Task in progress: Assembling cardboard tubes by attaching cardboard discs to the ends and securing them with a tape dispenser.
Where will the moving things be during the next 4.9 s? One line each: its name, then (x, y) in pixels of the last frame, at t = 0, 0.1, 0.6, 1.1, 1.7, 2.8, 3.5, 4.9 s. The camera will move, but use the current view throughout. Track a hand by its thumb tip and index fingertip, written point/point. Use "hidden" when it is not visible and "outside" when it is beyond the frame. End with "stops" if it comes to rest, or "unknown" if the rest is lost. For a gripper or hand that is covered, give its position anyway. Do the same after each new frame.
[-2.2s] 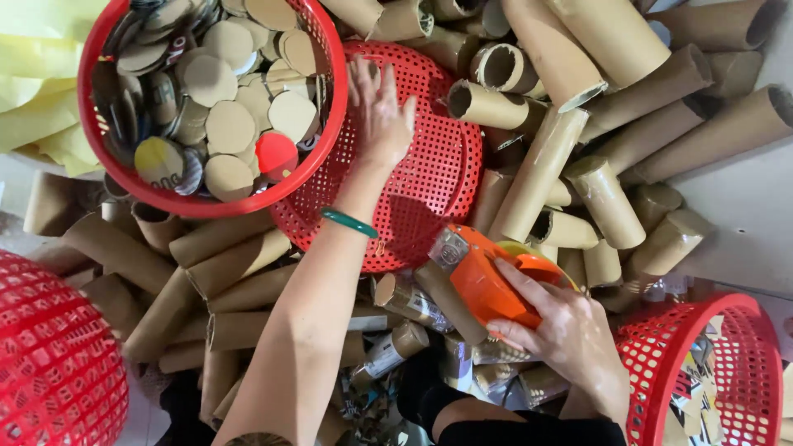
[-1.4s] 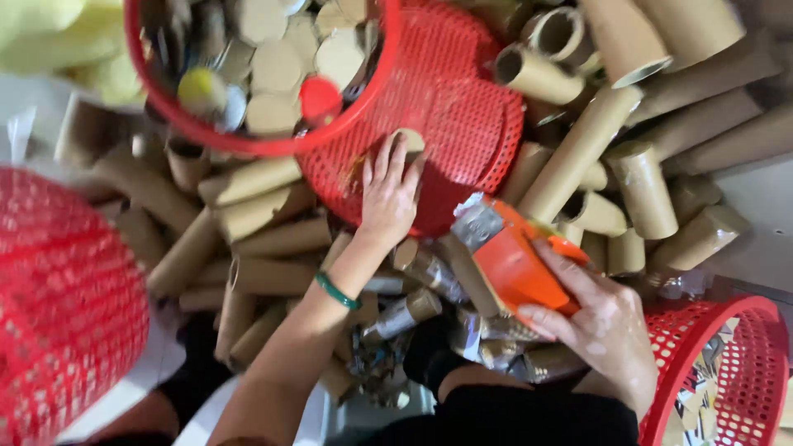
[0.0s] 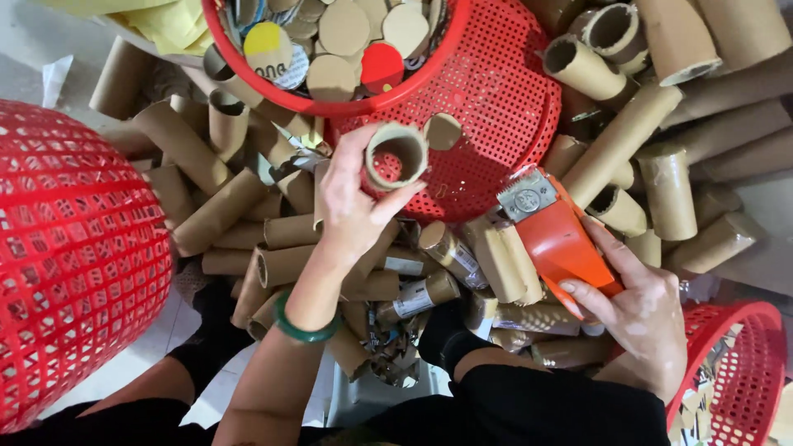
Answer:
orange tape dispenser: (560, 242) (563, 241) (561, 247) (569, 249) (573, 249) (564, 248) (564, 251) (540, 197)
cardboard tube with ragged rim: (395, 159) (430, 138) (511, 76) (502, 129) stops
round cardboard disc: (442, 131) (442, 131) (442, 131) (453, 144) (516, 68) (509, 122) stops
left hand: (420, 182)/(380, 130) (451, 166)/(411, 106) (486, 120)/(457, 59) (456, 168)/(434, 119) (495, 97)/(482, 22) (463, 152)/(448, 68) (476, 159)/(455, 65) (412, 100)/(416, 63)
right hand: (563, 282)/(590, 219) (568, 282)/(596, 221) (564, 291)/(594, 229) (567, 292)/(601, 230) (569, 294)/(605, 229) (565, 294)/(599, 229) (571, 299)/(603, 234) (551, 227)/(563, 178)

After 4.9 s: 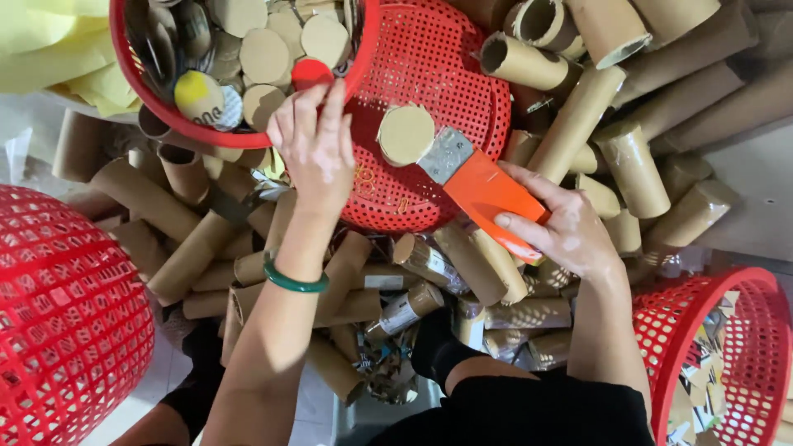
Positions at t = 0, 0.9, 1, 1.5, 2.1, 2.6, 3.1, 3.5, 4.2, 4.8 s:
orange tape dispenser: (488, 192) (487, 190) (491, 191) (512, 185) (523, 227) (548, 242) (489, 183) (511, 179) (495, 227) (493, 218)
cardboard tube with ragged rim: (405, 139) (405, 139) (405, 139) (406, 139) (403, 141) (403, 141) (403, 141) (419, 151) (437, 14) hidden
round cardboard disc: (406, 133) (406, 133) (406, 133) (408, 131) (403, 136) (403, 136) (403, 136) (422, 144) hidden hidden
left hand: (348, 115)/(340, 81) (415, 173)/(362, 103) (443, 162)/(392, 95) (424, 152)/(403, 92) (403, 178)/(375, 111) (307, 130)/(322, 131) (356, 115)/(327, 86) (441, 135)/(425, 115) (461, 83)/(404, 10) (349, 106)/(339, 76)
right hand: (502, 220)/(508, 170) (499, 216)/(505, 166) (501, 217)/(506, 166) (497, 225)/(519, 162) (557, 270)/(559, 197) (577, 289)/(553, 221) (493, 209)/(500, 153) (469, 230)/(484, 164) (495, 266)/(511, 205) (491, 255)/(506, 193)

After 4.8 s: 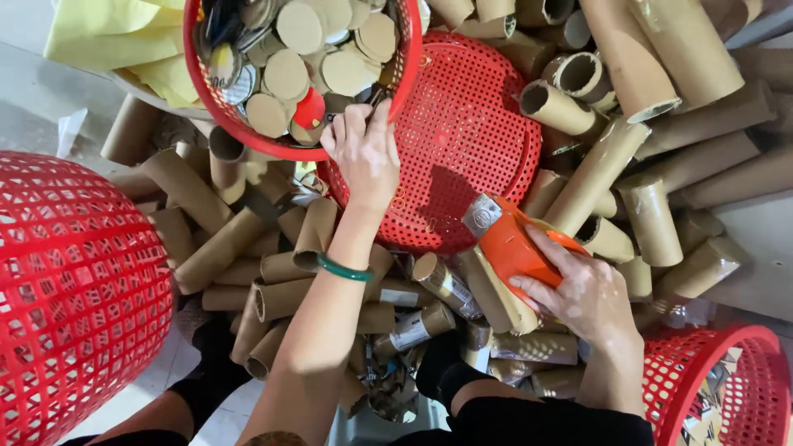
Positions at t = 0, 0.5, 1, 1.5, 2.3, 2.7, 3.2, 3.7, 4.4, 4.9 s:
orange tape dispenser: (518, 248) (510, 247) (510, 244) (510, 246) (535, 242) (530, 246) stops
red basket of cardboard discs: (304, 52) (376, 64) (386, 56) (386, 67) stops
long brown cardboard tube: (245, 146) (245, 146) (245, 146) (245, 146) (352, 208) (412, 179) (434, 198) (417, 202) (416, 196) (438, 170)
left hand: (391, 129)/(387, 102) (395, 188)/(409, 172) (401, 164)/(405, 136) (298, 164)/(241, 142) (390, 223)/(320, 194) (433, 205)/(374, 143) (448, 222)/(410, 171) (441, 226)/(403, 169) (421, 213)/(394, 159) (455, 197)/(421, 139)
right hand: (513, 283)/(532, 225) (505, 286)/(522, 229) (508, 280)/(527, 223) (517, 275)/(533, 225) (541, 273)/(562, 222) (534, 282)/(559, 229) stops

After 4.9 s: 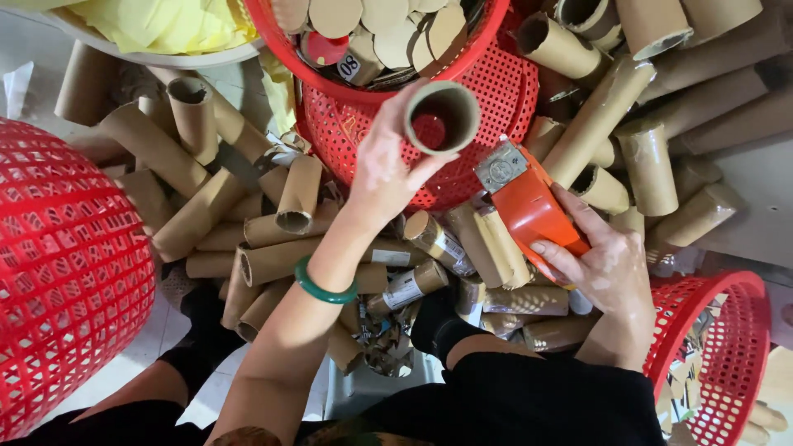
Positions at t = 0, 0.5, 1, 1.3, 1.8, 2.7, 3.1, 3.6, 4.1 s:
orange tape dispenser: (530, 208) (532, 209) (533, 210) (529, 211) (557, 227) (556, 154) (655, 158) (537, 146) (518, 154)
long brown cardboard tube: (440, 120) (446, 113) (447, 116) (447, 116) (447, 116) (447, 116) (447, 116) (447, 116) (436, 103)
left hand: (456, 152)/(421, 85) (447, 156)/(419, 93) (357, 30)/outside (365, 41)/outside (452, 132)/(448, 52) (449, 40)/(472, 42) outside (412, 71)/(397, 35) (476, 82)/(426, 55)
right hand: (533, 244)/(560, 189) (536, 247)/(564, 190) (534, 246)/(564, 186) (534, 247)/(559, 187) (565, 263)/(589, 203) (583, 208)/(600, 119) (698, 186)/(692, 111) (535, 158)/(554, 110) (503, 183)/(528, 118)

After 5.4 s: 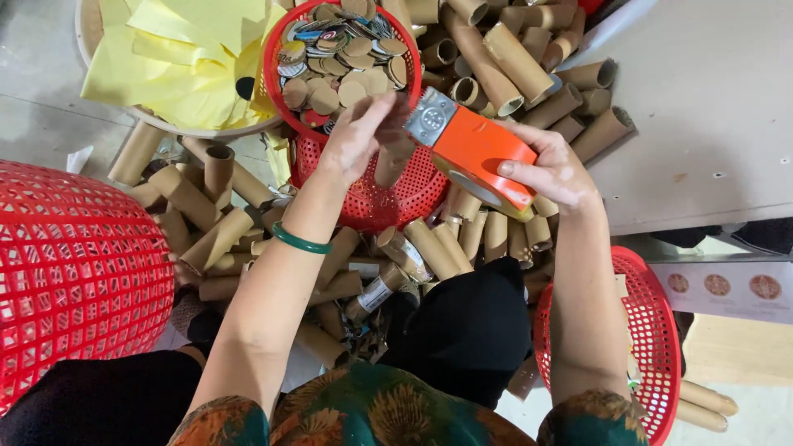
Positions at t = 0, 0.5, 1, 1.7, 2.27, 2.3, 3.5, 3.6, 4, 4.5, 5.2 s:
orange tape dispenser: (477, 151) (535, 168) (454, 178) (439, 193) (450, 228) (450, 227) (440, 221) (439, 222) (434, 221) (441, 223) (439, 228)
long brown cardboard tube: (392, 161) (392, 161) (392, 161) (387, 153) (403, 147) (402, 145) hidden hidden (416, 103) stops
short brown cardboard tube: (283, 224) (283, 224) (283, 224) (283, 224) (283, 224) (283, 224) (283, 224) (283, 224) (280, 229) (341, 167) (378, 168)
round cardboard disc: hidden (395, 142) (395, 142) (388, 140) (415, 101) (415, 100) hidden hidden hidden hidden hidden
left hand: (384, 95)/(395, 96) (347, 90)/(350, 94) (366, 140)/(362, 129) (413, 147)/(378, 121) (407, 195)/(379, 176) (406, 195)/(377, 179) (351, 224)/(339, 204) (339, 236)/(321, 219) (309, 241)/(278, 224) (368, 179)/(335, 153) (375, 175)/(359, 151)
right hand: (501, 168)/(491, 127) (558, 178)/(543, 144) (455, 186)/(457, 157) (429, 216)/(436, 176) (451, 239)/(462, 214) (452, 238)/(463, 214) (440, 232)/(451, 209) (438, 230)/(448, 206) (435, 226)/(444, 205) (443, 227)/(450, 206) (441, 236)/(450, 212)

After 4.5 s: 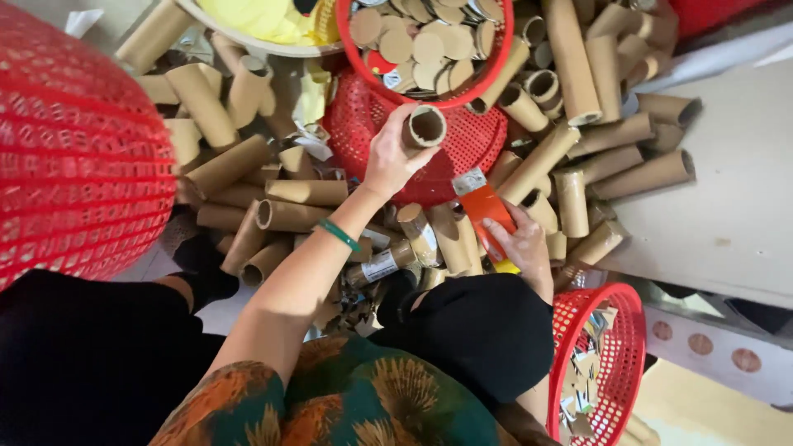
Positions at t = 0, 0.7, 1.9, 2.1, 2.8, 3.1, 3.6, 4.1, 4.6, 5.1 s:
orange tape dispenser: (487, 216) (484, 220) (488, 214) (491, 216) (500, 221) (542, 212) (495, 196) (513, 193) (502, 218) (492, 218)
short brown cardboard tube: (423, 129) (463, 144) (463, 144) (463, 144) (463, 144) (463, 144) (463, 144) (460, 154) (453, 151) (453, 151)
left hand: (434, 146)/(411, 105) (439, 142)/(431, 109) (458, 162)/(455, 118) (459, 164)/(456, 118) (450, 152)/(449, 150) (422, 96)/(420, 98) (444, 124)/(446, 111) (463, 160)/(463, 122) (444, 173)/(473, 120) (446, 163)/(454, 165)
right hand: (489, 221)/(502, 200) (485, 230)/(500, 207) (489, 226)/(506, 203) (491, 228)/(509, 205) (511, 252)/(516, 209) (544, 233)/(557, 197) (497, 206)/(507, 180) (470, 215)/(492, 175) (508, 235)/(522, 203) (503, 243)/(506, 205)

